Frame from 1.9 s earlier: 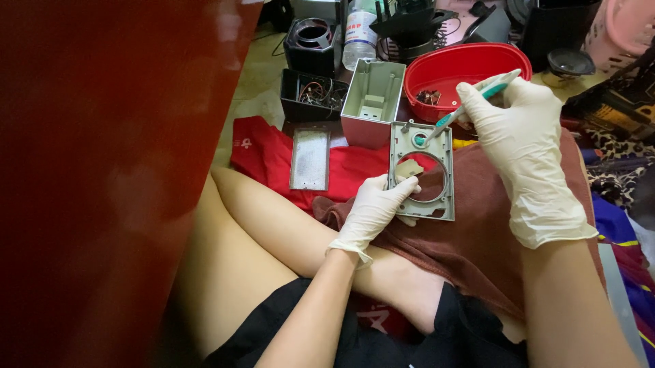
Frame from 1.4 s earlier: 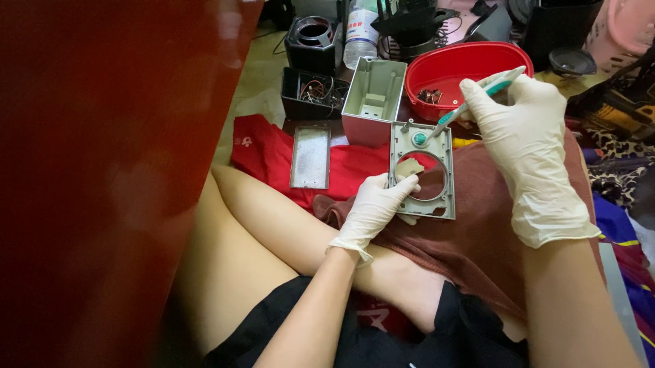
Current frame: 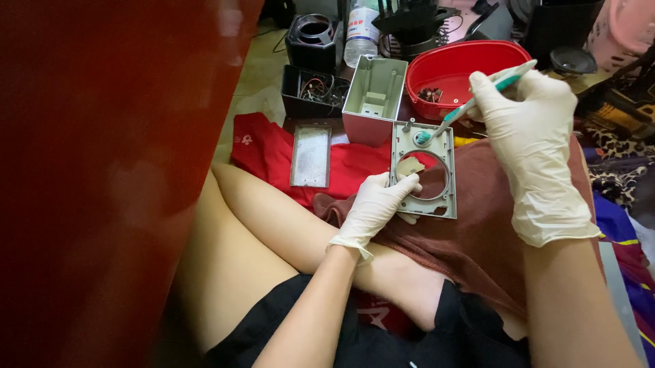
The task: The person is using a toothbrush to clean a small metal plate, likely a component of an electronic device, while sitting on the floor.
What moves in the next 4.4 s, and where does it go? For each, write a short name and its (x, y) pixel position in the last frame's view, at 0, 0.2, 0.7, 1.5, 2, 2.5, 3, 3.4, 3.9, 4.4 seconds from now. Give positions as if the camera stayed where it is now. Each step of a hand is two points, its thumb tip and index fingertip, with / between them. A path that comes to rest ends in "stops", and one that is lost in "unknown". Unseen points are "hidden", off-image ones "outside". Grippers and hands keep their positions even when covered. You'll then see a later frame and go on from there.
right hand: (479, 80)/(483, 89) (470, 88)/(472, 98) (478, 84)/(482, 92) (481, 82)/(486, 87) stops

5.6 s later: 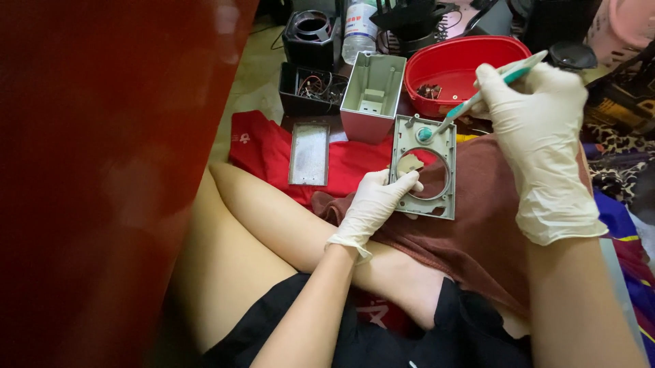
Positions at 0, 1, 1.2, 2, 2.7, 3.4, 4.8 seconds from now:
white and teal toothbrush: (478, 96) (484, 97) (480, 95) (486, 104) (490, 107) stops
right hand: (486, 71)/(489, 78) (490, 77)/(495, 77) (480, 78)/(487, 71) (490, 66)/(513, 85) (516, 59)/(536, 76) (514, 68)/(531, 86) (502, 73)/(507, 81)

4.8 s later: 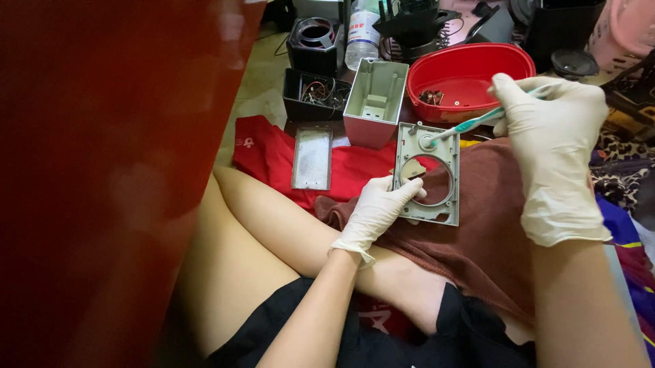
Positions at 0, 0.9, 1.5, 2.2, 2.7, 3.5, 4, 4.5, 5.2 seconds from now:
white and teal toothbrush: (489, 116) (478, 112) (483, 108) (486, 105) (524, 115) (484, 134) (470, 133) (474, 132) (478, 130)
right hand: (501, 80)/(505, 88) (485, 91)/(482, 98) (489, 86)/(488, 88) (494, 84)/(494, 84) (601, 84)/(559, 95) (535, 108)/(534, 113) (514, 109)/(513, 113) (529, 106)/(528, 113) (526, 106)/(528, 108)

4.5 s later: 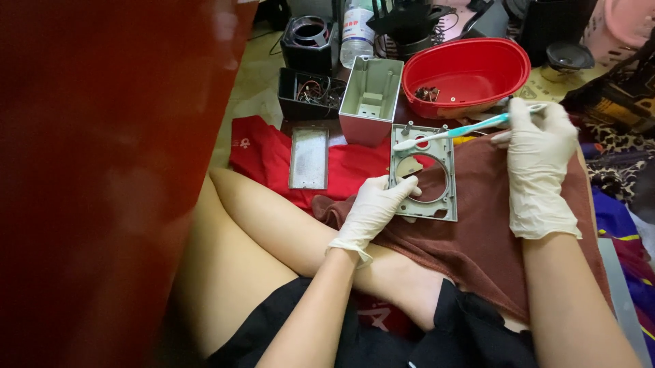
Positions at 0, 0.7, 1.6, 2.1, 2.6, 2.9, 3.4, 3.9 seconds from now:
white and teal toothbrush: (471, 128) (475, 126) (468, 129) (500, 130) (517, 129) (523, 129) (510, 144) (506, 150)
left hand: (414, 181)/(418, 193) (415, 181)/(419, 194) (413, 182)/(418, 194) (413, 183)/(417, 194) (413, 182)/(417, 194) (412, 183)/(417, 194) (400, 169)/(410, 192) (386, 161)/(407, 191)
right hand: (526, 101)/(525, 107) (522, 100)/(525, 102) (511, 103)/(513, 104) (563, 100)/(560, 100) (586, 101)/(579, 105) (593, 102)/(583, 110) (578, 100)/(570, 102) (572, 106)/(562, 103)

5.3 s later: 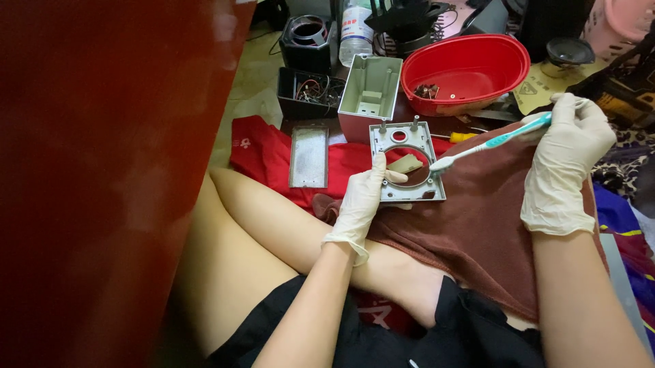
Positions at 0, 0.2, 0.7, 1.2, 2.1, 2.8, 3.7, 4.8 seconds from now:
white and teal toothbrush: (504, 138) (503, 145) (491, 138) (457, 157) (451, 155) (444, 151) (450, 147) (476, 153)
grey plate with round cutout: (405, 162) (405, 161) (404, 161) (419, 173) (420, 172) (418, 174) (416, 175) (422, 171)
left hand: (381, 153)/(406, 181) (379, 154)/(404, 183) (376, 152)/(402, 179) (385, 159)/(404, 195) (383, 155)/(414, 194) stops
right hand: (566, 100)/(556, 96) (560, 97)/(545, 101) (550, 91)/(540, 93) (502, 109)/(486, 114) (498, 108)/(483, 116) (494, 108)/(481, 119) (505, 107)/(488, 116) (532, 90)/(510, 99)

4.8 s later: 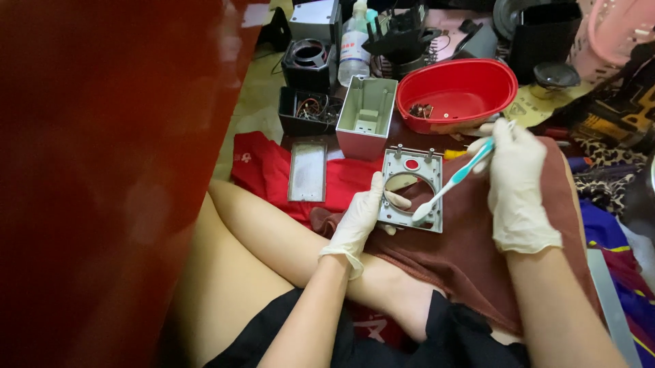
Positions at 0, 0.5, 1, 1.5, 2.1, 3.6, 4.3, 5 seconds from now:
white and teal toothbrush: (462, 173) (483, 176) (475, 180) (467, 179) (480, 173) (453, 147) (444, 151) (452, 159)
grey plate with round cutout: (411, 189) (410, 191) (410, 192) (409, 191) (413, 188) (399, 189) (399, 209) (403, 211)
left hand: (375, 175)/(402, 209) (377, 175)/(406, 210) (378, 175)/(406, 210) (377, 174)/(404, 208) (384, 175)/(406, 211) (364, 175)/(381, 200) (337, 172)/(390, 190) (344, 174)/(390, 195)
right hand: (510, 115)/(490, 123) (524, 122)/(505, 129) (516, 123)/(500, 125) (501, 127)/(493, 122) (521, 117)/(501, 122) (498, 104)/(479, 114) (488, 121)/(465, 130) (495, 124)/(473, 133)

